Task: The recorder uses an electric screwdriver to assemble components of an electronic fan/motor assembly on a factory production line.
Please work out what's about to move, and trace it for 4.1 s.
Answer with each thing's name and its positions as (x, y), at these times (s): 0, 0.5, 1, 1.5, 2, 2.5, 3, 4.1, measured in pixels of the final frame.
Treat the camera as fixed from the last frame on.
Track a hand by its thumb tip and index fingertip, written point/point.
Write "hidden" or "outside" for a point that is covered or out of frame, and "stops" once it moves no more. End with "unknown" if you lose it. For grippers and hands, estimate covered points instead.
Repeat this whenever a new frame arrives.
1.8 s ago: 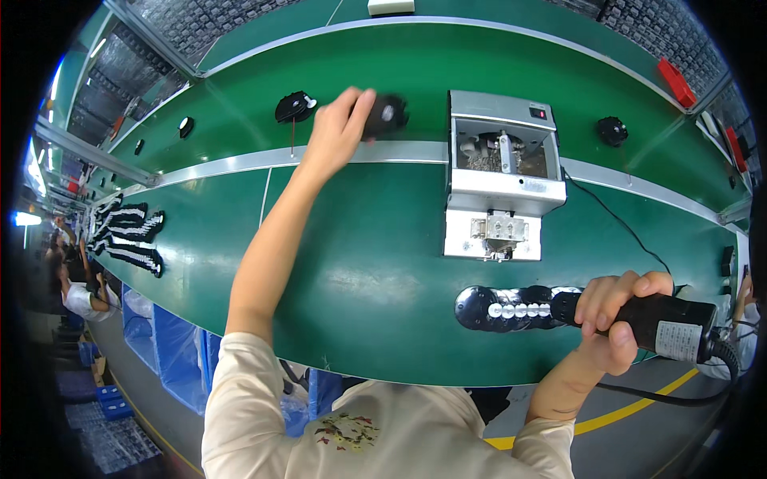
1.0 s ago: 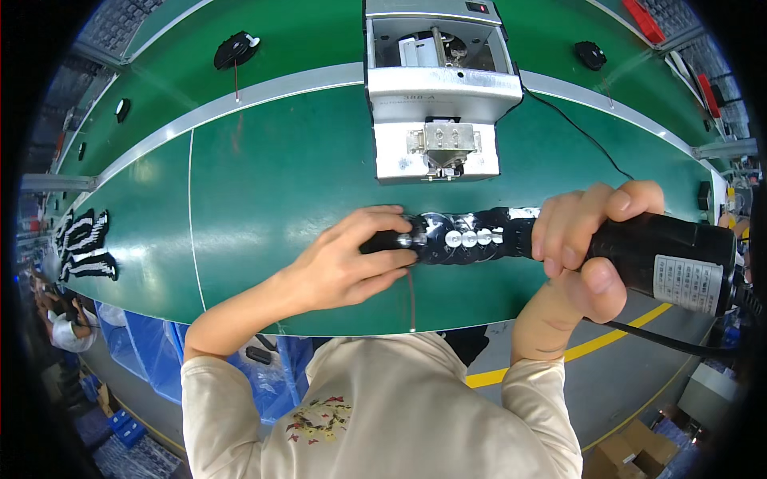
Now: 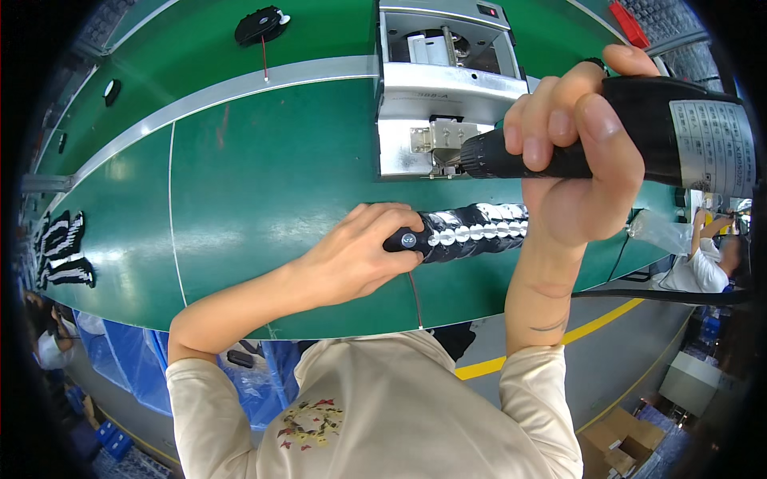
black electric screwdriver: (623, 134) (585, 197) (546, 230) (568, 220) (587, 131) (532, 270) (516, 302) (655, 237)
black motor assembly with red wire: (405, 238) (399, 237) (397, 238) (401, 238) (397, 239) (396, 240) (396, 241) (352, 211)
left hand: (405, 269)/(411, 261) (408, 268)/(415, 261) (399, 271)/(415, 262) (404, 268)/(417, 262) (400, 267)/(412, 263) (405, 270)/(416, 263) (401, 270)/(414, 263) (302, 216)/(334, 164)
right hand: (616, 122)/(615, 27) (556, 212)/(580, 110) (461, 238)/(510, 173) (517, 234)/(551, 151) (561, 130)/(565, 51) (495, 280)/(534, 214) (439, 302)/(484, 258) (632, 252)/(657, 182)

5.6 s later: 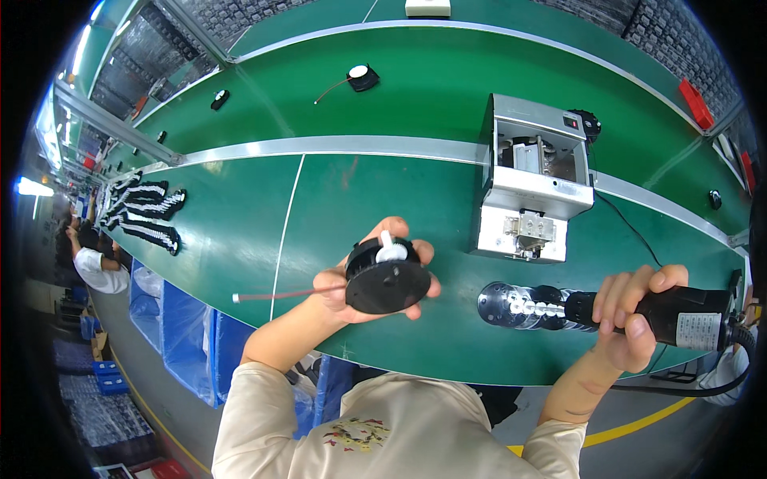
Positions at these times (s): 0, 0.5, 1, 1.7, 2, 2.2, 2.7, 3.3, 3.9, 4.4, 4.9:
black electric screwdriver: (659, 315) (657, 321) (658, 324) (656, 323) (666, 311) (680, 314) (657, 352) (676, 345) (682, 323) (681, 339) (666, 325)
black motor assembly with red wire: (386, 275) (382, 323) (392, 301) (391, 224) (363, 110) (438, 96) stops
black motor assembly with red wire: (362, 79) (362, 79) (362, 79) (362, 79) (362, 79) (362, 79) (362, 79) (362, 79) (505, 47) (359, 222) (378, 260)
left hand: (329, 296)/(406, 222) (341, 355)/(405, 303) (369, 340)/(424, 266) (384, 244)/(399, 193) (366, 129)/(368, 85) (465, 220)/(478, 173) (567, 360)/(558, 335) (548, 231)/(560, 194) (517, 64)/(510, 37) (366, 256)/(356, 205) (383, 285)/(384, 265)
right hand: (634, 321)/(658, 272) (630, 330)/(658, 287) (626, 331)/(657, 291) (627, 331)/(657, 283) (642, 330)/(667, 264) (668, 329)/(696, 262) (624, 379)/(668, 335) (642, 373)/(698, 320) (646, 342)/(668, 316) (635, 358)/(669, 310) (640, 343)/(676, 278)

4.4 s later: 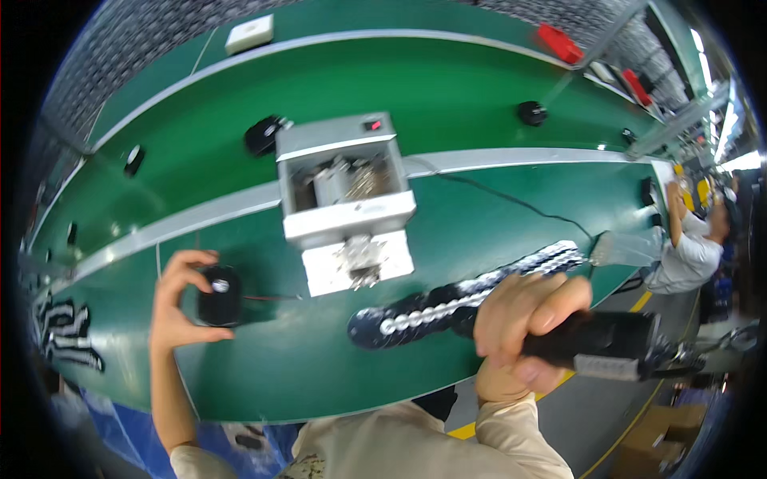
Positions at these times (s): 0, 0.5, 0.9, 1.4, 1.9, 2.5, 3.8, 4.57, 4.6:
black electric screwdriver: (569, 339) (542, 328) (526, 336) (519, 339) (466, 336) (387, 249) (432, 308) (405, 362) (405, 363)
black motor assembly with red wire: (219, 296) (249, 326) (348, 332) (362, 329) (366, 330) (358, 335) stops
left hand: (230, 332)/(203, 287) (261, 348)/(251, 331) (352, 355)/(363, 348) (359, 357)/(374, 345) stops
right hand: (512, 372)/(539, 315) (515, 352)/(539, 274) (502, 364)/(519, 287) (506, 378)/(514, 300) (477, 379)/(464, 276) (397, 252)/(352, 185) (426, 305)/(423, 219) (389, 366)/(404, 317) (387, 366)/(401, 321)

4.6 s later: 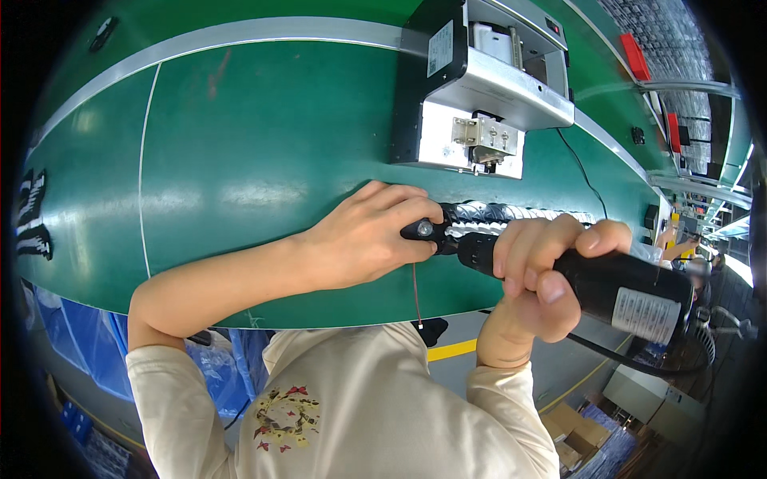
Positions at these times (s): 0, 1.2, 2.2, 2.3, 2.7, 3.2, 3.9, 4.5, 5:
black electric screwdriver: (587, 279) (648, 280) (643, 275) (646, 277) (645, 278) (647, 281) (652, 161) (589, 251) (606, 262)
black motor assembly with red wire: (422, 229) outside stops
black motor assembly with red wire: outside outside (287, 150) (295, 173) (449, 246) (454, 238) (430, 232) (420, 230) (423, 231)
left hand: (412, 259)/(427, 250) outside (232, 172)/(243, 150) (241, 196)/(252, 175) (393, 260)/(423, 247) (411, 262)/(440, 251) (406, 261)/(424, 252) (411, 262)/(418, 256) (409, 260)/(423, 252)
right hand: (548, 279)/(597, 231) (620, 286)/(671, 245) (615, 278)/(656, 222) (618, 278)/(660, 218) (612, 279)/(656, 217) (616, 295)/(666, 238) (638, 156)/(664, 86) (537, 253)/(595, 214) (566, 270)/(622, 217)

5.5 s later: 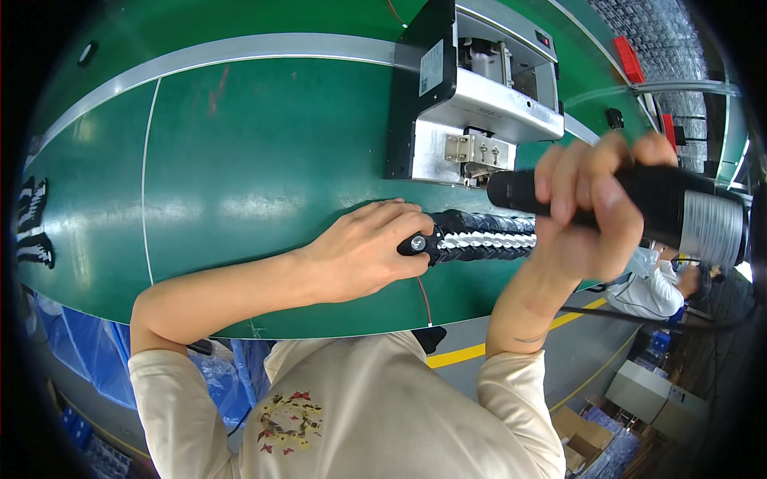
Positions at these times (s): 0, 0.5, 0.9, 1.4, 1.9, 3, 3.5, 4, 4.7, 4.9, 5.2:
black electric screwdriver: (629, 204) (560, 314) (551, 326) (639, 288) (620, 261) (631, 282) (633, 285) (639, 260) (621, 203) (597, 263) (584, 254)
black motor assembly with red wire: (416, 243) (416, 241) (417, 242) (306, 192) outside stops
black motor assembly with red wire: outside outside outside outside outside (433, 246) (440, 242) (429, 240) (406, 237) stops
left hand: (401, 267)/(417, 259) (402, 270)/(416, 262) (398, 278)/(421, 262) (274, 210)/(307, 176) outside (388, 267)/(409, 256) (408, 269)/(433, 257) (408, 266)/(416, 257) (403, 265)/(414, 260) stops
right hand: (603, 195)/(641, 125) (504, 306)/(563, 275) (474, 315)/(534, 288) (624, 305)/(683, 241) (594, 261)/(643, 207) (649, 355)/(654, 202) (654, 356)/(652, 203) (672, 346)/(678, 188) (698, 301)/(661, 135) (660, 350)/(638, 189) (643, 343)/(609, 188)

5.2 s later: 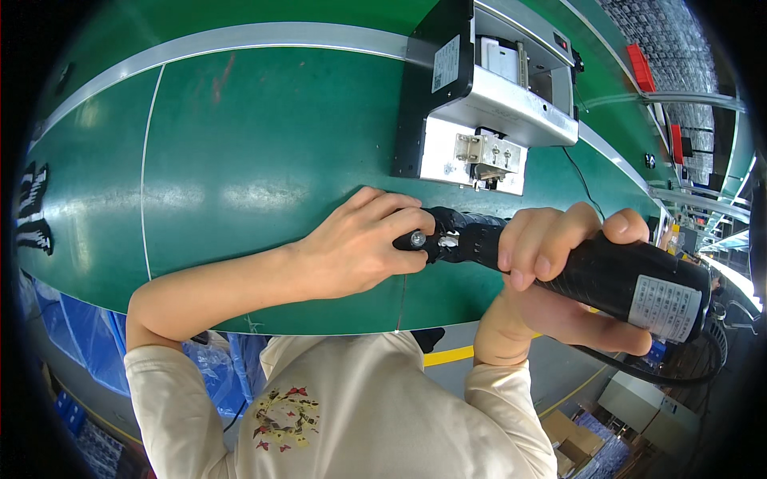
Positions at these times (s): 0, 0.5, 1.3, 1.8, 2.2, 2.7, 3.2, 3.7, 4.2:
black electric screwdriver: (593, 271) (574, 279) (645, 294) (639, 266) (645, 280) (642, 280) (650, 281) (644, 286) (630, 279)
black motor assembly with red wire: (415, 238) (414, 241) (401, 237) (401, 236) (401, 236) (381, 233) outside outside (256, 111)
black motor assembly with red wire: (113, 19) (113, 19) (113, 19) outside (176, 119) (181, 124) stops
left hand: (406, 266)/(413, 259) (406, 267)/(411, 262) (371, 250)/(394, 236) outside (194, 130)/(190, 83) (361, 265)/(360, 257) outside outside (157, 33)/(148, 16)
right hand: (644, 363)/(624, 206) (596, 391)/(579, 229) (670, 376)/(694, 251) (666, 341)/(664, 210) (659, 359)/(671, 231) (661, 347)/(645, 212) (660, 330)/(635, 221) (656, 337)/(641, 230) (649, 336)/(634, 229)

